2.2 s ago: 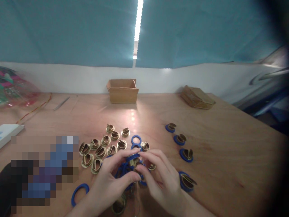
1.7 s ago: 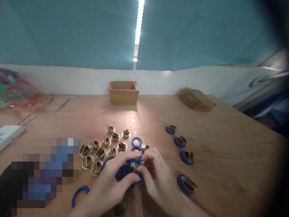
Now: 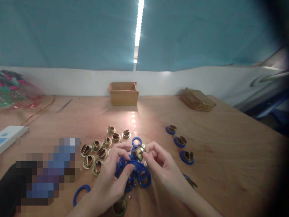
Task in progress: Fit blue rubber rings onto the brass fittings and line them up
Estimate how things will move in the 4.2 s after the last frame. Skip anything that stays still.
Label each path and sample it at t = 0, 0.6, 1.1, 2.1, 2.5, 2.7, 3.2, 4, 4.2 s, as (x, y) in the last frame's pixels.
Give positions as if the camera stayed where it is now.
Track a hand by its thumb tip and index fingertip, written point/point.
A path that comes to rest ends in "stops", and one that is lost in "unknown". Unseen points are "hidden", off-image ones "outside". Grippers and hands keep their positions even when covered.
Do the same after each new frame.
brass fitting: (140, 153) (136, 159) (135, 163) (124, 151) (129, 155) (139, 163) (142, 169) (157, 148) (156, 149)
blue rubber ring: (128, 166) hidden hidden (134, 163) stops
left hand: (129, 161)/(129, 162) (133, 164)/(137, 152) (135, 167)/(139, 155) (121, 149)/(123, 143) (131, 160)/(124, 143) (135, 173)/(139, 155) (136, 177)/(143, 159) (133, 165)/(138, 161) (131, 164)/(135, 160)
right hand: (144, 150)/(148, 159) (136, 169)/(147, 175) (139, 171)/(147, 181) (140, 208)/(148, 215) (141, 161)/(143, 171) (139, 166)/(138, 161) (136, 177)/(135, 173) (159, 144)/(159, 151) (158, 146)/(158, 152)

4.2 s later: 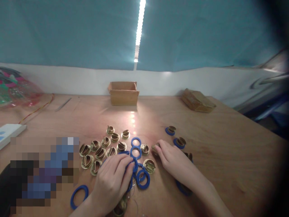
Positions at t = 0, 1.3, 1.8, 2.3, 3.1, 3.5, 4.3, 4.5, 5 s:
brass fitting: (181, 141) (181, 141) (181, 141) (180, 141) (174, 138) (138, 166) (131, 179) (132, 177) (131, 173)
blue rubber ring: (178, 143) (178, 143) (178, 143) (178, 143) (172, 139) (135, 167) (132, 171) (132, 168) (130, 166)
left hand: (129, 164)/(133, 161) (148, 186)/(150, 184) (146, 194)/(146, 198) (149, 189)/(147, 187) outside/(141, 200) (133, 173)/(139, 166) (124, 163)/(132, 155) (125, 165)/(134, 157) (134, 177)/(133, 159)
right hand: (157, 146)/(157, 153) (157, 153)/(156, 152) (164, 139)/(163, 142) (179, 140)/(176, 140) (175, 134)/(174, 137) (146, 166)/(142, 166) (137, 171)/(132, 162) (137, 169)/(132, 162) (141, 169)/(134, 163)

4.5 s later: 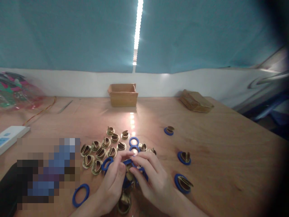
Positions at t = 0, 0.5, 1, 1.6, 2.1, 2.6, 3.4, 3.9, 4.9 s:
brass fitting: (130, 173) (129, 171) (130, 170) (130, 174) (131, 173) (131, 172) (131, 169) (130, 167) (129, 160)
left hand: (124, 164)/(133, 156) (133, 175)/(132, 159) (135, 179)/(134, 159) (137, 187)/(138, 164) (136, 184)/(138, 161) (139, 183)/(139, 159) (138, 179)/(135, 160) (138, 177)/(135, 158) (135, 170)/(133, 151)
right hand: (136, 167)/(131, 161) (139, 167)/(132, 161) (140, 167)/(134, 161) (141, 167)/(134, 164) (142, 167)/(135, 164) (141, 166)/(135, 165) (141, 168)/(135, 170) (142, 167)/(137, 170) (140, 165)/(135, 168)

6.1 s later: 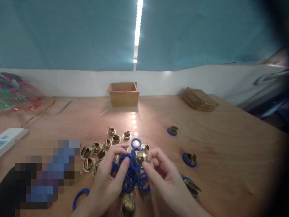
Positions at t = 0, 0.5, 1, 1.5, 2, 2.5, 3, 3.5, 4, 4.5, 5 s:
brass fitting: (141, 157) (138, 164) (136, 167) (133, 167) (135, 168) (133, 165) (125, 155) (131, 173) (130, 170) (132, 171) (136, 168)
blue rubber ring: (125, 162) hidden hidden hidden hidden hidden (131, 158) stops
left hand: (125, 158)/(128, 155) (129, 162)/(137, 153) (133, 168)/(142, 162) (132, 170)/(140, 166) (133, 174)/(141, 161) (131, 168)/(138, 156) (125, 160)/(129, 145) (132, 176)/(136, 168) (132, 171)/(132, 163) (127, 170)/(138, 163) (136, 178)/(144, 164)
right hand: (143, 161)/(147, 166) (138, 175)/(149, 178) (135, 178)/(150, 184) (137, 175)/(141, 184) (140, 175)/(152, 186) (152, 149)/(152, 157) (151, 148)/(152, 155) (144, 162)/(156, 179) (149, 213)/outside (141, 187)/(146, 196) (141, 175)/(144, 188)

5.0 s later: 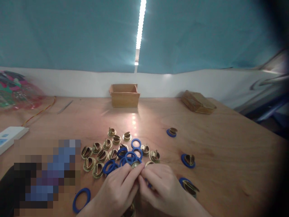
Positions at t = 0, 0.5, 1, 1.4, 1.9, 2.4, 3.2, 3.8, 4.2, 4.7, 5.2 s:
brass fitting: (137, 168) (158, 141) (154, 145) stops
brass fitting: (173, 131) (173, 131) (173, 131) (173, 130) (157, 133) (137, 162) (136, 165) (138, 167) (137, 167) (137, 169) (138, 172)
blue rubber ring: (171, 133) (171, 133) (171, 133) (170, 133) (154, 134) (133, 164) (134, 159) (135, 159) (135, 159) (136, 163) (136, 165)
left hand: (136, 177)/(145, 165) (137, 173)/(143, 173) (137, 175)/(145, 174) (137, 175)/(145, 176) (133, 165)/(137, 164) (139, 169)/(140, 154) (141, 174)/(140, 155) (138, 177)/(140, 156) (138, 177)/(140, 157) (138, 179)/(143, 160) (137, 180)/(143, 162)
right hand: (142, 175)/(144, 188) (162, 140)/(164, 147) (168, 137)/(166, 140) (174, 131)/(172, 132) (164, 133)/(160, 133) (146, 171)/(138, 167) (145, 168)/(139, 154) (146, 162)/(142, 161) (145, 162)/(140, 157) (143, 164)/(141, 163) (146, 165)/(142, 166)

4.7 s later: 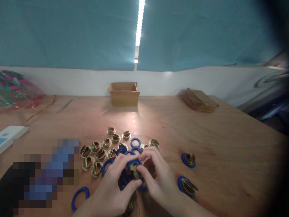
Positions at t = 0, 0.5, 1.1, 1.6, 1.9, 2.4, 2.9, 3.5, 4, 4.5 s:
brass fitting: (135, 169) (135, 172) (134, 169) (132, 166) (135, 164) (137, 165) (142, 157) (135, 168) stops
blue rubber ring: (133, 163) (133, 165) (133, 167) (132, 169) (134, 170) (132, 169) (124, 167) hidden hidden hidden
left hand: (137, 178)/(142, 160) (136, 180)/(142, 161) (135, 178)/(139, 159) (134, 177)/(137, 157) (132, 170)/(137, 153) (128, 167)/(131, 162) (123, 166)/(131, 158) (132, 171)/(140, 160) (133, 172)/(138, 162) (134, 172)/(141, 163)
right hand: (142, 163)/(140, 162) (145, 165)/(141, 166) (143, 166)/(140, 171) (142, 170)/(139, 173) (143, 162)/(140, 164) (138, 165)/(144, 171) (140, 163)/(148, 167) (134, 178)/(145, 187) (138, 178)/(140, 186) (140, 181)/(148, 186)

